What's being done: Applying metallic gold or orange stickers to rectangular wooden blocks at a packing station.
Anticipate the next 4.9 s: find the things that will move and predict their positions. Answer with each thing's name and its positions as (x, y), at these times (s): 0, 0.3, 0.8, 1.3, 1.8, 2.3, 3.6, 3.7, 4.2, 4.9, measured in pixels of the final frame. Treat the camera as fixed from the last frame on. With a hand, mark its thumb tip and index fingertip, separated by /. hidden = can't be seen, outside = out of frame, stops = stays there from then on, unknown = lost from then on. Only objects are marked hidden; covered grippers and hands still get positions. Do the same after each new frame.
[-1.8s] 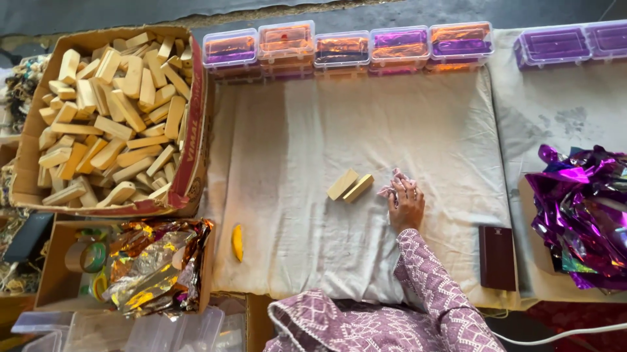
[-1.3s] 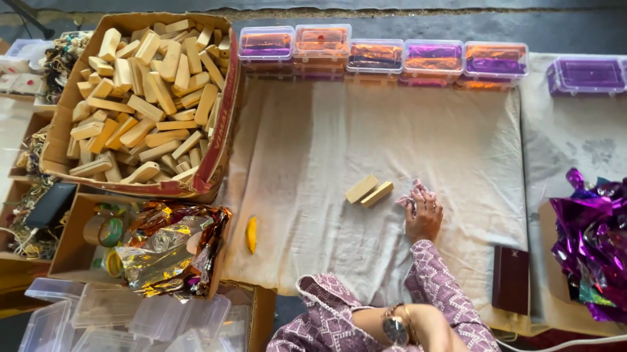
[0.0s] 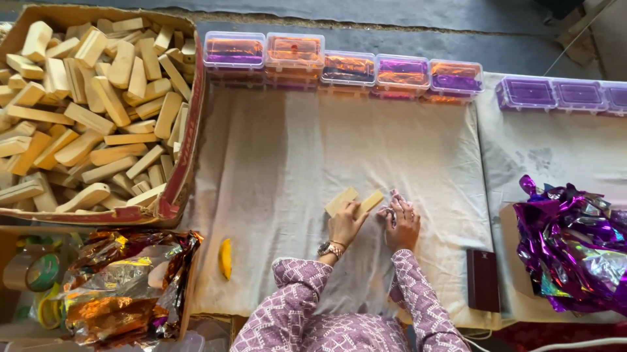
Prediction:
rectangular wooden block: (368, 204) (361, 202) (356, 199) (362, 193) (355, 198) (365, 198) (354, 204) (355, 202) (363, 194) (362, 194)
small pink cloth rag: (390, 204) (391, 204) (389, 204) (349, 204) (362, 188) (353, 209) (359, 196) (359, 194) (354, 204) (353, 205)
left hand: (365, 214)/(359, 203) (356, 208)/(359, 209) (350, 206)/(353, 206) (349, 203)/(354, 201) (348, 199)/(354, 200) (349, 208)/(355, 205) stops
right hand: (389, 214)/(393, 202) (389, 212)/(393, 201) (388, 211)/(396, 196) (353, 216)/(352, 196) (360, 188)/(360, 176) (352, 217)/(354, 200) (359, 194)/(359, 181) (361, 191)/(361, 179) (354, 209)/(356, 196) (357, 213)/(355, 198)

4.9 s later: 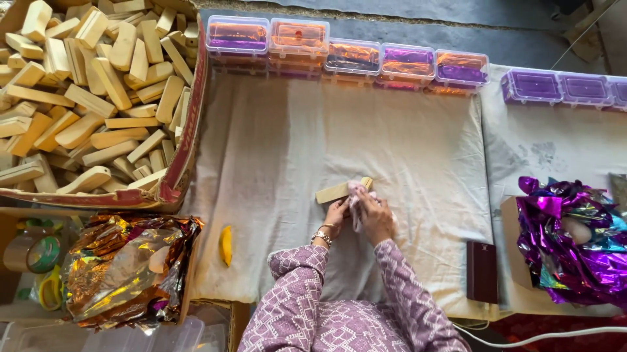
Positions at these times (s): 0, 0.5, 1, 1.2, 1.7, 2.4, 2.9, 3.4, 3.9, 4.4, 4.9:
rectangular wooden block: (363, 187) (363, 190) (356, 197) (366, 189) (358, 196) (356, 195) (352, 201) (362, 191) (354, 196) (361, 185) (363, 189)
small pink cloth rag: (356, 197) (354, 198) (365, 185) (357, 202) (367, 180) (367, 182) (362, 192) (358, 203) (365, 183) (357, 197) (358, 200)
right hand: (360, 205)/(358, 189) (358, 211)/(357, 195) (368, 190)/(366, 178) (362, 213)/(360, 198) (370, 188)/(367, 175) (370, 191)/(368, 177) (368, 201)/(362, 185) (364, 217)/(357, 199) (366, 193)/(364, 178) (364, 205)/(358, 189) (363, 214)/(355, 197)

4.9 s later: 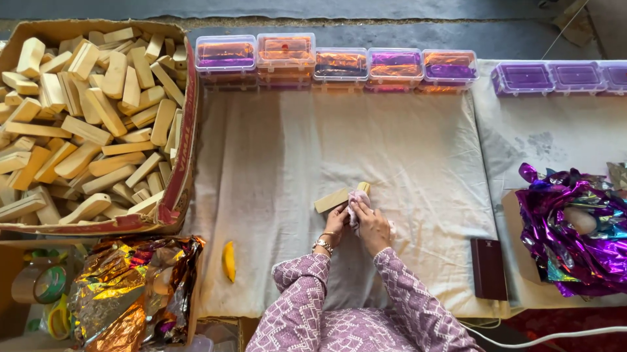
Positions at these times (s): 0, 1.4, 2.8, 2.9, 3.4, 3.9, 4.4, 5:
small pink cloth rag: (357, 203) (383, 212) (368, 196) (371, 192) (369, 192) (357, 197) stops
left hand: (349, 205)/(355, 202) (356, 208)/(360, 193) (360, 216)/(356, 203) (356, 215)/(357, 199) stops
right hand: (362, 217)/(354, 200) (376, 225)/(382, 209) (369, 216)/(367, 197) (371, 214)/(369, 193) (368, 214)/(367, 193) (361, 212)/(358, 194) (361, 216)/(356, 199) (362, 218)/(356, 200)

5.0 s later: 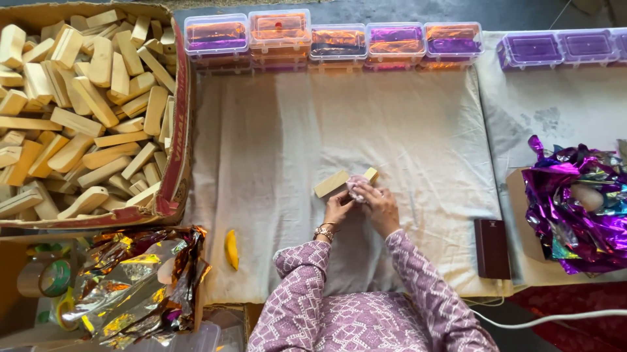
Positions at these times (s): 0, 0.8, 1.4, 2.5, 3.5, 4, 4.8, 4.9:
small pink cloth rag: (357, 187) (369, 168) (371, 170) (376, 183) (374, 172) (375, 172) (374, 173) (370, 184)
right hand: (362, 203)/(355, 185) (369, 184)/(364, 171) (369, 183)/(364, 171) (373, 207)/(372, 186) (371, 190)/(367, 170) (375, 190)/(368, 171) (372, 194)/(367, 173) (370, 203)/(369, 179)

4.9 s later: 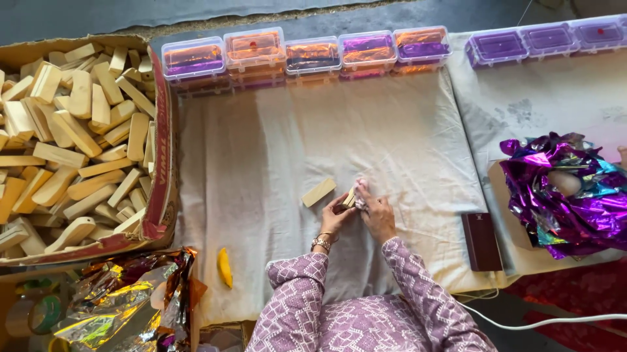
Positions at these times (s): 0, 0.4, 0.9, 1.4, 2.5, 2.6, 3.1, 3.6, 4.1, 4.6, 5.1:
rectangular wooden block: (351, 197) (361, 185) (361, 189) (360, 191) (360, 191) (354, 194) stops
left hand: (355, 210)/(348, 193) (344, 200)/(349, 198) (344, 201)/(349, 199) (341, 199)/(348, 198) (341, 198)/(347, 198) (342, 199)/(348, 197) (341, 202)/(347, 197) (347, 206)/(347, 193) (340, 199)/(344, 192) (332, 194)/(346, 195) (338, 198)/(344, 194)
right hand: (362, 210)/(359, 186) (354, 211)/(351, 188) (354, 217)/(346, 192) (356, 216)/(345, 196) (354, 213)/(345, 193) (357, 207)/(349, 188) (361, 207)/(354, 188) (365, 210)/(360, 188) (357, 209)/(354, 184) stops

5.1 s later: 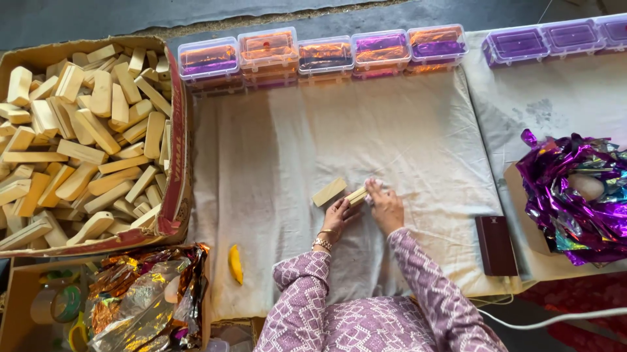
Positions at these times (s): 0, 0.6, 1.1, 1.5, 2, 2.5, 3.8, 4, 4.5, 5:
small pink cloth rag: (372, 187) (366, 195) (363, 196) (373, 185) (376, 186) (368, 191) (372, 189) (351, 202) (357, 205) (357, 207)
left hand: (346, 199)/(352, 195) (350, 203)/(354, 194) (354, 207)/(355, 195) stops
right hand: (372, 205)/(363, 183) (367, 205)/(361, 188) (368, 213)/(359, 191) (373, 203)/(367, 183) (374, 203)/(368, 182) (370, 206)/(362, 187) (370, 207)/(366, 186) (362, 218)/(350, 199) (369, 217)/(355, 198) (368, 221)/(357, 200)

